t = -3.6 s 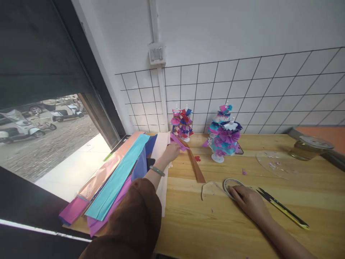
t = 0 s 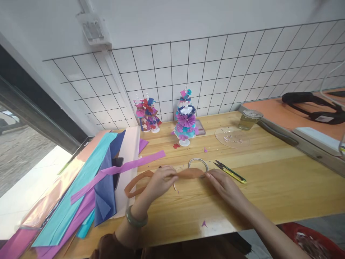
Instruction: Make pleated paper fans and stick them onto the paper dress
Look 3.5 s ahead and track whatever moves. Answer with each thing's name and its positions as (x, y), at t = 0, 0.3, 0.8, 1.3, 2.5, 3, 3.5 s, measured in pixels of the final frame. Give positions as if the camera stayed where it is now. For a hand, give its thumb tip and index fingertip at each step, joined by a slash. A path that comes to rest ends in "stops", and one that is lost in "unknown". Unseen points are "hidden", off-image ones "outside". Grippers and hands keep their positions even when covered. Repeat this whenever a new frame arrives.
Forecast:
brown paper strip: (151, 175) (143, 166) (145, 163) stops
white tape roll: (198, 166) (197, 167) (243, 158) (258, 165) (272, 170) stops
tiny purple paper scrap: (168, 168) (168, 168) (168, 168) (168, 168) hidden hidden (199, 211)
left hand: (177, 177)/(179, 178) (149, 160)/(149, 159) stops
right hand: (207, 177)/(203, 179) (196, 176)/(195, 176) (244, 172)/(242, 169) (255, 167)/(254, 166) (168, 168)/(166, 171) (182, 167)/(178, 168) (202, 209)/(198, 214)

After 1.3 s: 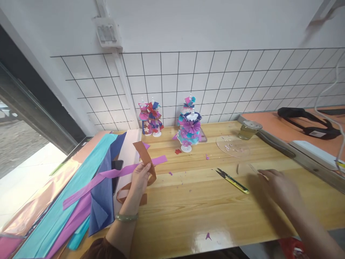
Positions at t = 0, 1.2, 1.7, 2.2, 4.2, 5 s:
brown paper strip: (147, 165) (148, 168) (149, 167) (148, 165) (148, 192) (175, 183)
white tape roll: (260, 175) (275, 180) stops
small purple paper scrap: (208, 236) (208, 236) (208, 236) (208, 236) hidden (223, 182)
tiny purple paper scrap: (170, 173) hidden hidden (204, 221) hidden hidden
left hand: (151, 165)/(151, 163) (151, 166)/(152, 163) (151, 166)/(153, 163) (152, 166)/(152, 164) (179, 187)/(182, 188) (171, 185)/(175, 184)
right hand: (257, 177)/(255, 175) (170, 173)/(168, 177) (184, 173)/(181, 174) (207, 218)/(203, 224) (265, 202)/(264, 183) (229, 181)/(224, 181)

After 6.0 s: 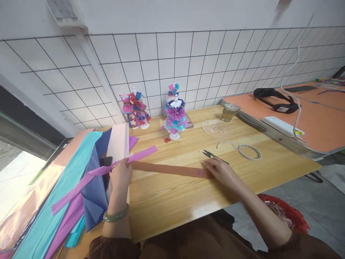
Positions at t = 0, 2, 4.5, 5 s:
brown paper strip: (156, 168) (167, 170) (158, 176) (152, 183)
left hand: (128, 165)/(129, 159) (160, 171)/(164, 170) (133, 157)/(135, 156) (132, 155)/(135, 158)

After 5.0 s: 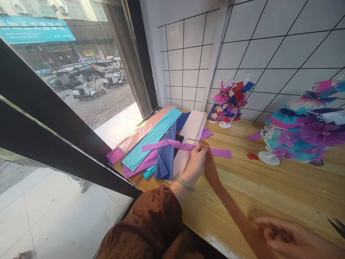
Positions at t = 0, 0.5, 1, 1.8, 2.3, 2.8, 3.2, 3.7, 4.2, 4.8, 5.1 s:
brown paper strip: (218, 187) (215, 182) (217, 172) (214, 168) (219, 169) (217, 168) (225, 162) (223, 154) (220, 149) (218, 150) (226, 150)
left hand: (209, 146)/(209, 150) (221, 150)/(221, 154) (221, 152)/(225, 155) (208, 145)/(212, 145) (214, 147)/(224, 147) (211, 143)/(221, 143) (230, 162)/(233, 166) (233, 166)/(235, 169) (236, 168)/(236, 170) (235, 170)/(231, 175) (238, 174)/(233, 179)
right hand: (264, 231)/(253, 214) (216, 145)/(211, 144) (207, 121)/(205, 116) (232, 194)/(228, 175) (234, 162)/(233, 154) (227, 180)/(224, 165) (237, 183)/(239, 167) (239, 184)/(238, 169) (238, 183)/(238, 168) (239, 193)/(231, 175) (240, 191)/(230, 183)

